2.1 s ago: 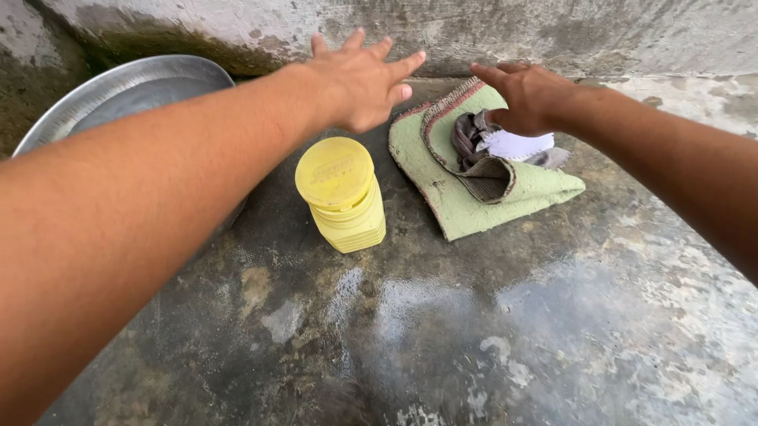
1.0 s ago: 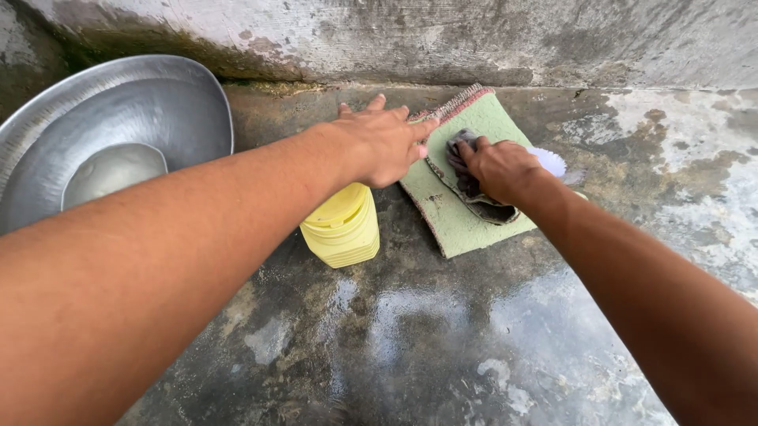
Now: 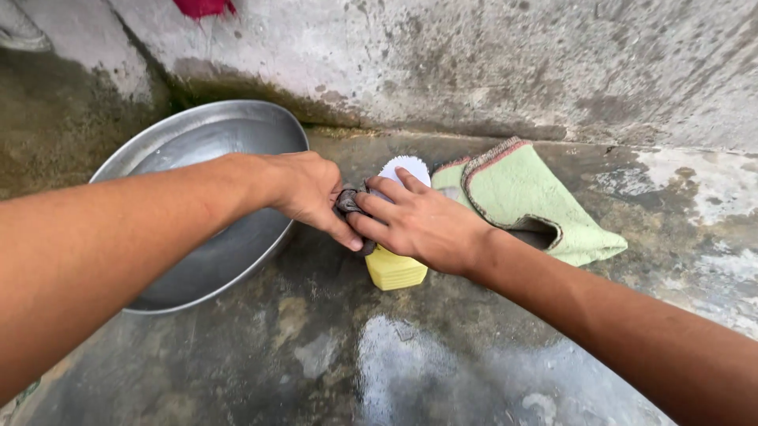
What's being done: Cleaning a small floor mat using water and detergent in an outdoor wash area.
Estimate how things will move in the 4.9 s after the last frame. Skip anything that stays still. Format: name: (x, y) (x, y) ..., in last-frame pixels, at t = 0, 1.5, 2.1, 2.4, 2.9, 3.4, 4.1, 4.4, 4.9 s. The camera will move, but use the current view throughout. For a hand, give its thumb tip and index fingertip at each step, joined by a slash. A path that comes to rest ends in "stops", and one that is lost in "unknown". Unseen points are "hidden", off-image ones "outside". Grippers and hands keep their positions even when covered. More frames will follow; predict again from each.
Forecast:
striped floor mat with green backing: (521, 207) (521, 207) (521, 207) (524, 226) (526, 246) (532, 252) stops
left hand: (350, 248)/(309, 216) (425, 259)/(434, 148) (504, 262)/(527, 188) (509, 263)/(526, 188) (496, 272)/(507, 193) (505, 256)/(514, 175) (497, 225)/(506, 159) (484, 219)/(492, 163) (482, 197)/(491, 153)
right hand: (387, 236)/(356, 213) (453, 210)/(439, 178) (503, 286)/(505, 229) (525, 276)/(517, 245) (575, 225)/(569, 212) (678, 264)/(664, 249) (544, 235)/(556, 194) (536, 238)/(542, 200) (555, 236)/(577, 200)

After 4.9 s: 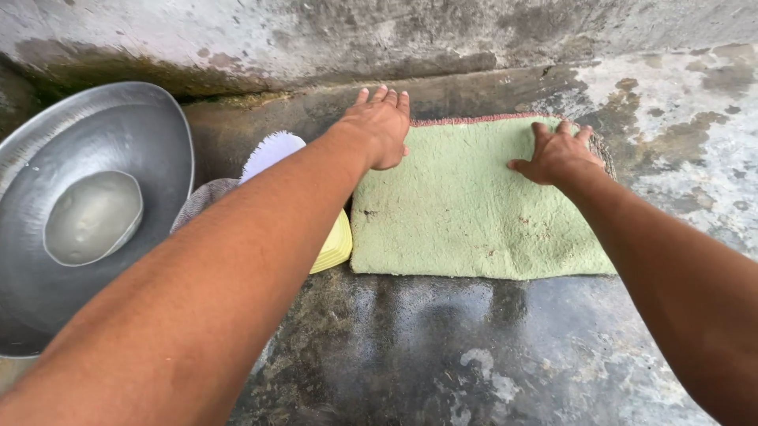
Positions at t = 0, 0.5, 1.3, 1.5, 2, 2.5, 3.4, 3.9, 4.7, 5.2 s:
striped floor mat with green backing: (476, 199) (479, 192) (511, 228) (507, 228) (499, 332) (493, 326) (493, 326) (501, 298) (522, 239) (529, 258)
left hand: (403, 146)/(404, 89) (413, 141)/(419, 81) (472, 216)/(452, 197) (480, 275)/(455, 259) outside/(492, 396) (450, 287)/(452, 199) (462, 254)/(462, 223) (472, 237)/(473, 206) (449, 218)/(448, 184) (457, 227)/(456, 190)
right hand: (501, 167)/(522, 120) (510, 143)/(542, 114) (565, 239)/(554, 203) (595, 287)/(569, 229) outside/(585, 409) (502, 306)/(508, 220) (474, 353)/(468, 267) (476, 323)/(478, 243) (496, 261)/(524, 189) (504, 233)/(531, 190)

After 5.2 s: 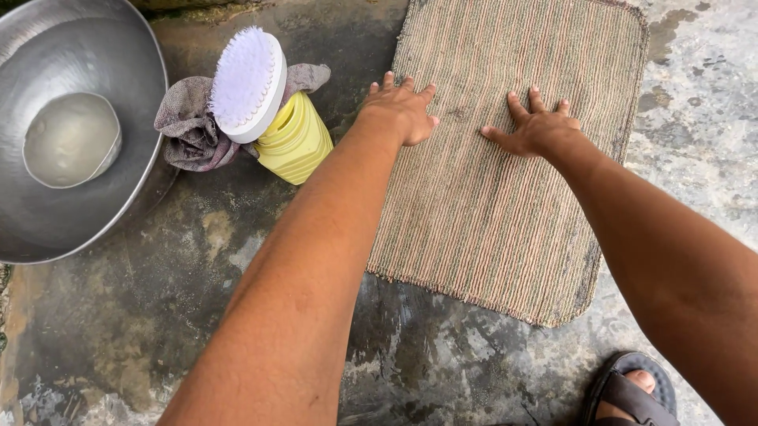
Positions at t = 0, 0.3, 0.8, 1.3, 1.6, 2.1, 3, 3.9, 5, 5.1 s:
striped floor mat with green backing: (503, 154) (503, 154) (503, 154) (503, 154) (503, 144) (506, 126) (515, 124) (525, 120) (519, 111) (524, 120)
left hand: (435, 118)/(435, 83) (444, 151)/(438, 113) (391, 175)/(402, 161) (387, 152)/(387, 150) (371, 82)/(369, 69) (419, 92)/(394, 44) (404, 64)/(404, 28) (444, 47)/(418, 1) outside (467, 4)/outside
right hand: (481, 132)/(511, 90) (491, 133)/(515, 97) (511, 133)/(516, 92) (518, 141)/(523, 95) (519, 139)/(528, 97) (534, 104)/(551, 60) (543, 115)/(579, 50) (620, 90)/(680, 57) (642, 92)/(684, 31) (553, 71)/(579, 24)

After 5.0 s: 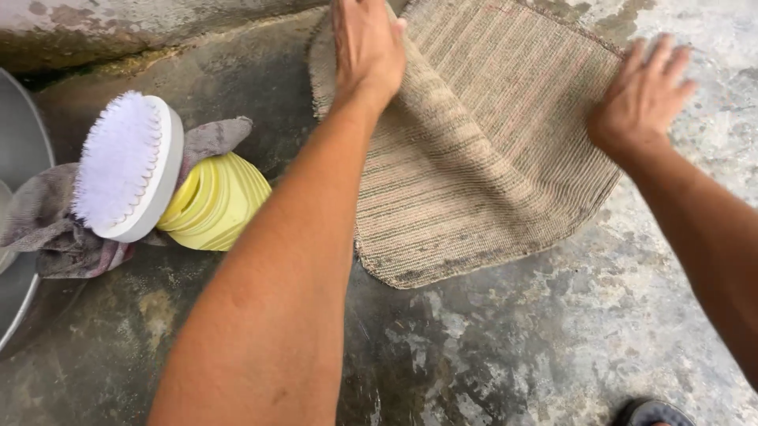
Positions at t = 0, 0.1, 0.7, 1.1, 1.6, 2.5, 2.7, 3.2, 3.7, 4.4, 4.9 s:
striped floor mat with green backing: (486, 142) (492, 151) (493, 144) (491, 138) (482, 123) (473, 120) stops
small steel bowl: (5, 219) (5, 219) (5, 219) (5, 219) (5, 219) (5, 219) (5, 219) (5, 219) (5, 219) (5, 219) outside
left hand: (399, 23)/outside (406, 47)/(359, 15) (378, 137)/(347, 103) (433, 162)/(387, 113) (404, 161)/(361, 108) (369, 117)/(345, 67) (356, 36)/outside outside outside outside outside
right hand: (613, 109)/(645, 43) (514, 99)/(533, 49) (515, 117)/(549, 81) (513, 99)/(551, 71) (540, 109)/(585, 88) (497, 108)/(524, 74) (430, 85)/(449, 43) (230, 43)/outside outside outside (45, 235)/(25, 204)

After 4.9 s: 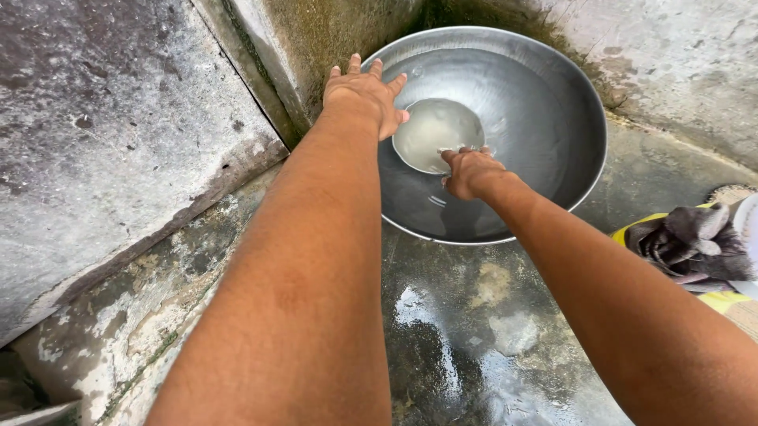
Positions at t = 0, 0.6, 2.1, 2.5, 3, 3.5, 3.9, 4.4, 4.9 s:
small steel bowl: (437, 135) (448, 145) (604, 13) outside outside outside outside outside outside
left hand: (404, 114)/(405, 76) (402, 128)/(403, 96) (546, 50)/(528, 41) (723, 4)/outside outside outside outside outside outside
right hand: (443, 180)/(443, 148) (468, 184)/(466, 185) (647, 87)/(635, 82) outside outside outside outside outside outside

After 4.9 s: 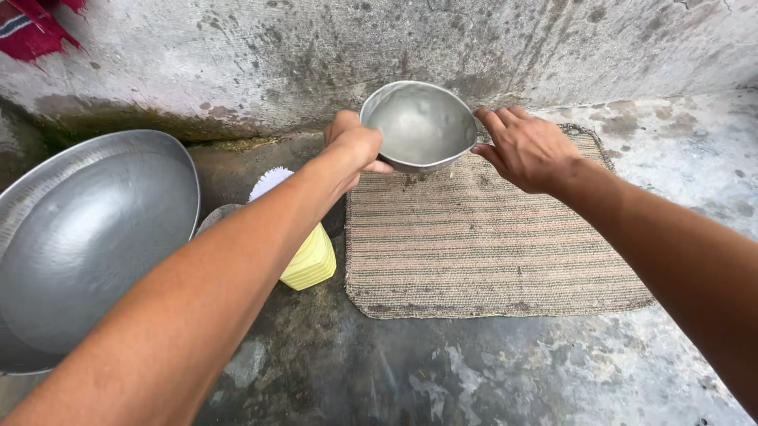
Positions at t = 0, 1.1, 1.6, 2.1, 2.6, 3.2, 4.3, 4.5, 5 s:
small steel bowl: (418, 125) (448, 256) (474, 235) (443, 214) (483, 234) (493, 247) (535, 245) (542, 247) (574, 254)
left hand: (369, 136)/(371, 130) (402, 280)/(396, 255) (391, 254)/(404, 259) (357, 246)/(378, 265) (366, 264)/(372, 279) (391, 289)/(391, 298) (397, 321)/(395, 312) (398, 322)/(385, 297) (393, 325)/(386, 301)
right hand: (471, 149)/(485, 107) (487, 236)/(491, 235) (518, 211)/(516, 208) (482, 182)/(478, 179) (519, 207)/(518, 203) (532, 215)/(524, 211) (577, 213)/(568, 211) (583, 218)/(576, 216) (625, 232)/(618, 228)

